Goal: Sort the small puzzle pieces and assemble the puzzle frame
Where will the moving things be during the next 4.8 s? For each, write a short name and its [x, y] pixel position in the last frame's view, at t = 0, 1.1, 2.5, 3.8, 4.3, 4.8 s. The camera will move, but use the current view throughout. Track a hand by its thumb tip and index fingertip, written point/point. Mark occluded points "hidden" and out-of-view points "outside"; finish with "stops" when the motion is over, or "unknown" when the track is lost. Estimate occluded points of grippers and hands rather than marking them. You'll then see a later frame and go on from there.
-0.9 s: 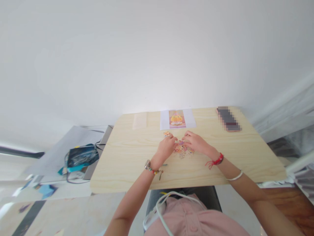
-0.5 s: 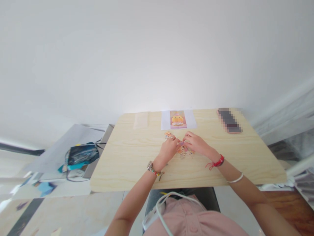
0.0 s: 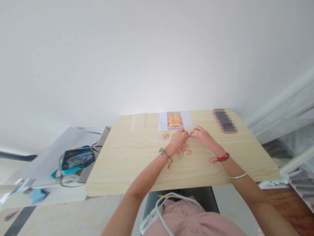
small yellow puzzle piece: hidden [177, 142] [164, 136] hidden hidden hidden
small purple puzzle piece: hidden hidden hidden [170, 137] [174, 137] [185, 136]
left hand: [188, 137]/[186, 136] [174, 143]/[177, 140] [162, 138]/[162, 138] [170, 141]/[168, 137] [172, 142]/[173, 137] [182, 140]/[182, 136]
right hand: [191, 136]/[190, 136] [177, 145]/[180, 146] [166, 137]/[168, 137] [170, 137]/[170, 139] [177, 139]/[173, 137] [187, 138]/[185, 137]

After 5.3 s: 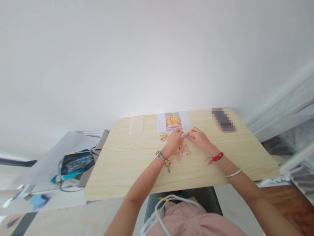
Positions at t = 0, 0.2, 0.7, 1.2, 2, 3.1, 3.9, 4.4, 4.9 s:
small purple puzzle piece: hidden hidden hidden [177, 144] [188, 136] hidden hidden hidden hidden
small purple puzzle piece: hidden hidden hidden hidden hidden [178, 145] [182, 140] [186, 136] hidden
left hand: [182, 138]/[183, 134] [174, 140]/[175, 135] [165, 147]/[167, 144] [172, 146]/[173, 142] [185, 140]/[186, 137] [168, 146]/[169, 143] [180, 143]/[181, 140] [184, 136]/[184, 133] [163, 144]/[165, 140]
right hand: [188, 137]/[187, 137] [187, 138]/[185, 137] [183, 144]/[181, 144] [178, 146]/[179, 146] [192, 139]/[190, 139] [179, 146]/[178, 146] [185, 142]/[183, 142] [191, 135]/[190, 135] [182, 141]/[180, 142]

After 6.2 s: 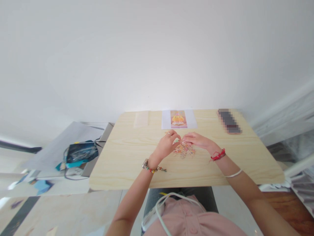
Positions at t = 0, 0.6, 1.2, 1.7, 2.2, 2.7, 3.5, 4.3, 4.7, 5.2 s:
small yellow puzzle piece: [182, 140] [174, 138] [169, 133] hidden hidden hidden hidden hidden hidden hidden
small purple puzzle piece: hidden hidden hidden hidden [178, 142] [180, 140] [195, 135] hidden hidden hidden
left hand: [180, 143]/[181, 140] [172, 140]/[174, 138] [168, 135]/[167, 134] [165, 142]/[166, 139] [171, 144]/[173, 142] [177, 143]/[178, 141] [177, 139]/[179, 134] [168, 146]/[170, 145] [169, 144]/[171, 145] [166, 149]/[166, 147]
right hand: [183, 140]/[184, 145] [178, 140]/[176, 139] [170, 135]/[170, 135] [178, 139]/[176, 137] [178, 144]/[179, 143] [182, 142]/[181, 141] [197, 136]/[195, 135] [174, 146]/[174, 146] [174, 143]/[174, 145] [172, 145]/[170, 147]

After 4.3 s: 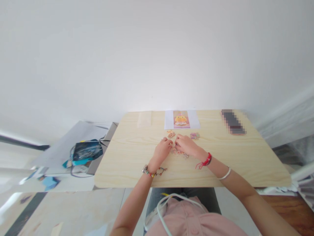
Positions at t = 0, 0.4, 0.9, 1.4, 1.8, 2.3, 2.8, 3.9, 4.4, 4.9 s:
small purple puzzle piece: hidden hidden hidden hidden [170, 144] [171, 143] [193, 133] hidden hidden hidden
small purple puzzle piece: hidden hidden hidden hidden hidden hidden hidden hidden [176, 143] [195, 135]
left hand: [170, 146]/[172, 145] [171, 144]/[174, 145] [169, 149]/[168, 147] [168, 148]/[169, 148] [169, 149]/[169, 147] [169, 146]/[170, 144] [190, 136]/[191, 134] [169, 148]/[171, 145] [174, 146]/[176, 144] [192, 138]/[192, 135]
right hand: [176, 146]/[176, 146] [176, 143]/[176, 145] [175, 145]/[173, 147] [174, 145]/[174, 147] [172, 146]/[172, 147] [174, 146]/[172, 145] [195, 137]/[193, 136] [179, 145]/[180, 146] [177, 144]/[177, 145] [194, 137]/[195, 136]

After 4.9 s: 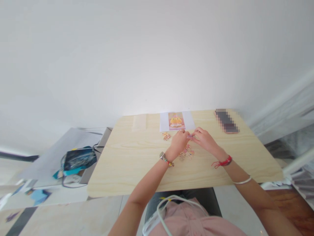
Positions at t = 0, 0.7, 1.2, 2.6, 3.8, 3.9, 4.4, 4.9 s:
left hand: [188, 139]/[188, 136] [170, 145]/[172, 141] [170, 148]/[172, 143] [175, 145]/[175, 143] [168, 153]/[169, 150] [170, 153]/[172, 150] [174, 151]/[178, 148] [174, 150]/[180, 146]
right hand: [190, 138]/[191, 137] [187, 143]/[185, 143] [181, 143]/[183, 143] [179, 145]/[177, 143] [185, 147]/[185, 149] [184, 150]/[184, 150] [181, 151]/[181, 151] [182, 150]/[182, 152]

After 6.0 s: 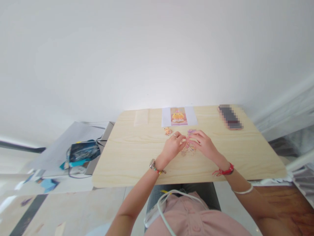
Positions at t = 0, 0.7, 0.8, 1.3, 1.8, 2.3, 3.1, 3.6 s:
small purple puzzle piece: [187, 139] [195, 132] hidden hidden hidden hidden hidden hidden
left hand: [185, 142]/[185, 140] [184, 133]/[185, 130] [178, 134]/[179, 129] [177, 139]/[177, 136] [178, 136]/[180, 135] [176, 136]/[178, 135] stops
right hand: [191, 141]/[188, 138] [195, 132]/[194, 132] [195, 133]/[194, 133] [184, 138]/[185, 139] [183, 136]/[184, 139] [182, 138]/[183, 139] [185, 135]/[185, 138] [183, 135]/[183, 137]

